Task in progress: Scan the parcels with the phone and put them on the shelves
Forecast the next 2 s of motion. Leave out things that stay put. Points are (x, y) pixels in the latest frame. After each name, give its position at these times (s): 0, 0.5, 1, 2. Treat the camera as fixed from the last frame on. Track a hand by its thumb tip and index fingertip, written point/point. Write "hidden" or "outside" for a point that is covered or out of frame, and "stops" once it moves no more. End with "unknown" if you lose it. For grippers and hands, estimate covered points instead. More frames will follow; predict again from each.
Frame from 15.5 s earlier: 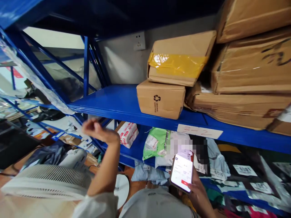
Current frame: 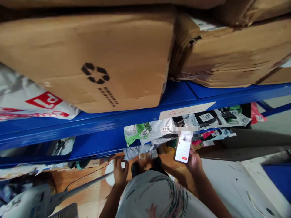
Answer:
smartphone: (183, 147) (212, 185) outside (162, 171)
right hand: (189, 150)/(186, 143) (219, 193)/(219, 183) outside (164, 182)/(169, 170)

